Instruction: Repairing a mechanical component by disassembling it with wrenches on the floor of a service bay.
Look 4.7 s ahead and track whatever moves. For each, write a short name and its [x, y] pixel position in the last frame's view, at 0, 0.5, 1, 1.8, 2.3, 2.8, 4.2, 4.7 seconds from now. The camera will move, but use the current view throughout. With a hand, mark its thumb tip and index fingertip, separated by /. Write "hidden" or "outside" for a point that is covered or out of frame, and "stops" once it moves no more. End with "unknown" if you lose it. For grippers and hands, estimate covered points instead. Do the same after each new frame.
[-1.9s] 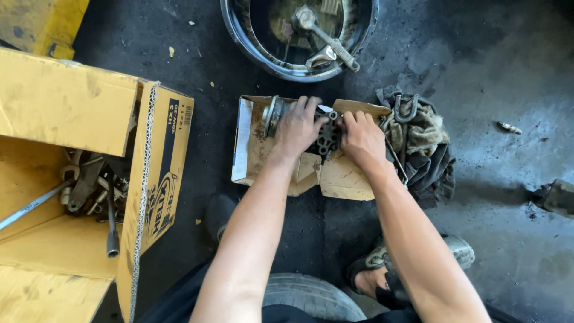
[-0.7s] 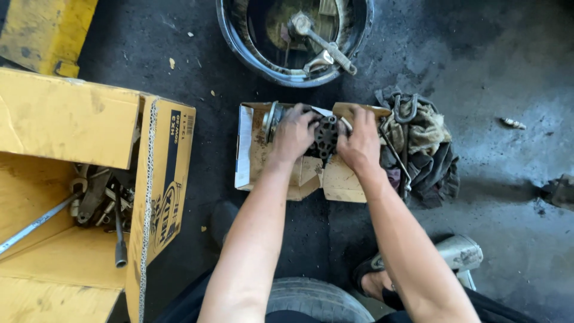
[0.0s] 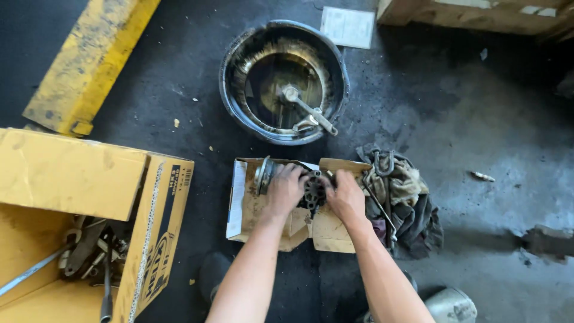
left hand: [310, 178]/[302, 174] [309, 178]/[299, 171] [304, 176]/[299, 172] [305, 174]/[298, 168] [305, 172]/[302, 163] stops
right hand: [326, 184]/[335, 178] [323, 184]/[331, 178] [318, 179]/[328, 176] [320, 180]/[324, 172] [322, 177]/[329, 164] [323, 178]/[330, 172] [323, 180]/[319, 171] [329, 183]/[322, 170]

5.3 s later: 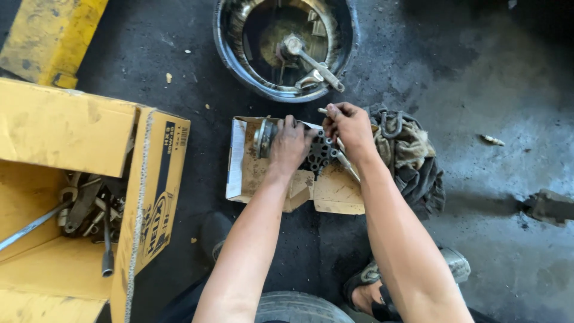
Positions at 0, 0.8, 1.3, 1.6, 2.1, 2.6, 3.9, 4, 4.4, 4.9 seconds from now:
steel bolt: [324, 111] [277, 19] hidden hidden hidden hidden hidden hidden hidden hidden
left hand: [315, 132]/[301, 131] [313, 132]/[304, 147] [263, 131]/[249, 136] [278, 142]/[256, 142] [280, 142]/[260, 139] [279, 142]/[259, 139] [306, 167]/[300, 157] [306, 165]/[303, 155] [303, 165]/[297, 162] [301, 163]/[289, 153]
right hand: [329, 107]/[326, 110] [320, 122]/[318, 121] [302, 133]/[311, 135] [301, 139]/[315, 130] [304, 129]/[307, 122] [315, 108]/[316, 105] [328, 159]/[331, 158] [328, 162]/[332, 157] [326, 163]/[330, 159] [331, 160]/[331, 152]

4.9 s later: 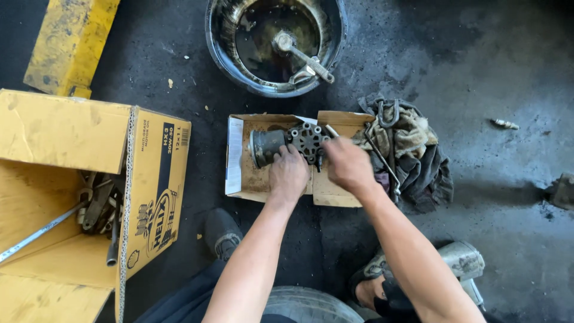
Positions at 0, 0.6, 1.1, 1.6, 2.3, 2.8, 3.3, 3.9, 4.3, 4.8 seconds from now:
silver deep socket: [332, 132] [343, 124] [336, 144] [340, 144] [347, 144] [342, 145] [336, 146] stops
left hand: [303, 158]/[291, 149] [303, 162]/[294, 164] [304, 156]/[296, 157] [312, 153]/[306, 152] [332, 147]/[317, 140] [300, 159]/[296, 155] [304, 159]/[296, 157] [297, 147]/[293, 146] [298, 149]/[296, 151] [301, 149]/[293, 144]
right hand: [332, 154]/[331, 146] [342, 134]/[349, 131] [338, 145]/[346, 135] [379, 141]/[389, 143] [348, 159]/[348, 157] [323, 154]/[330, 148] [323, 153]/[333, 151] [317, 152]/[330, 159] [317, 155]/[325, 156] [317, 159]/[325, 151]

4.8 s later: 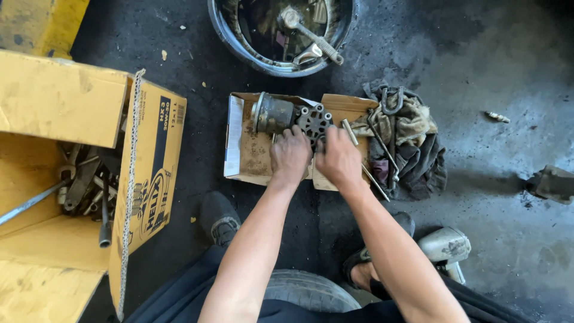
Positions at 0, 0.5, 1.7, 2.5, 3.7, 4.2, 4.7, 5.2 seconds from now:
metal pump with cylindrical reservoir: [294, 119] [295, 122] [295, 125] [295, 129] [301, 128] [301, 130] [305, 127] [296, 117]
silver deep socket: [350, 132] [350, 132] [350, 132] [350, 132] [350, 132] [361, 146] [378, 123] [190, 153]
left hand: [303, 136]/[295, 130] [303, 139]/[296, 131] [306, 134]/[298, 144] [307, 140]/[297, 138] [306, 148]/[300, 139] [303, 148]/[303, 142] [303, 147]/[301, 142] [310, 137]/[309, 137]
right hand: [320, 147]/[328, 139] [325, 143]/[338, 137] [325, 146]/[330, 137] [323, 147]/[334, 140] [360, 148]/[367, 145] [364, 157]/[367, 151] [386, 125]/[379, 125] [252, 139]/[248, 130]

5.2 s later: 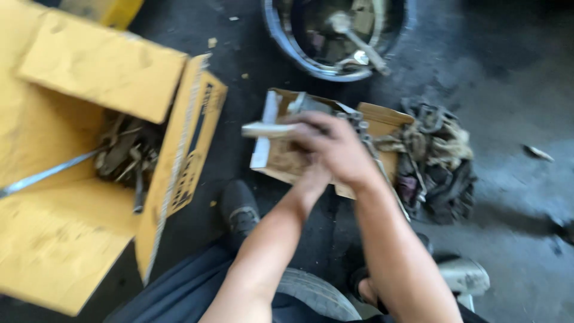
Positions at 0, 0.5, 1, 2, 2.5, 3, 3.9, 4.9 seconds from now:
metal pump with cylindrical reservoir: [327, 118] [299, 151] [324, 148] [327, 138] [326, 144] [324, 141] [321, 155] [330, 145]
left hand: [337, 140]/[337, 140] [315, 268]/[308, 255] [331, 164]/[326, 164] [334, 163]/[321, 157] [324, 258]/[312, 244] [308, 259]/[301, 249] [286, 267]/[285, 265] [333, 156]/[340, 149]
right hand: [293, 132]/[289, 123] [265, 143]/[258, 140] [369, 165]/[367, 165] [352, 169]/[354, 162] [348, 180]/[350, 172] [344, 175]/[347, 168] outside [351, 166]/[361, 170]

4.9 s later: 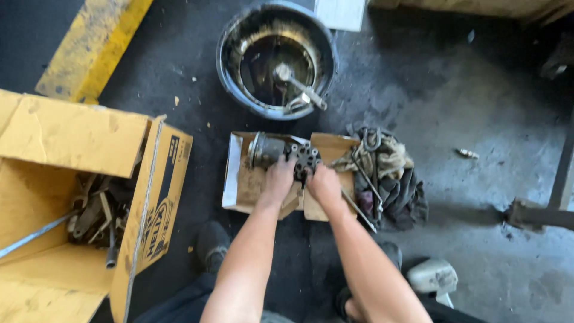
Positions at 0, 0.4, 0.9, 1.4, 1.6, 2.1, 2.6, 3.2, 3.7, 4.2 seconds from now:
metal pump with cylindrical reservoir: [285, 155] [281, 151] [285, 143] [281, 145] [279, 144] [281, 146] [281, 147] [284, 146] [288, 143] [288, 145]
left hand: [291, 164]/[295, 157] [291, 163]/[285, 148] [290, 163]/[289, 149] [292, 160]/[286, 151] [290, 160]/[287, 152] [294, 158]/[285, 155] [294, 159]/[288, 157] [292, 160]/[292, 153] [273, 149]/[257, 133] [272, 149]/[257, 132]
right hand: [308, 170]/[317, 172] [305, 155]/[311, 153] [303, 163]/[309, 164] [304, 156]/[316, 156] [303, 152]/[312, 153] [312, 157]/[311, 153] [313, 162]/[314, 153] [297, 120]/[300, 121] [299, 158]/[297, 151] [300, 164]/[297, 153]

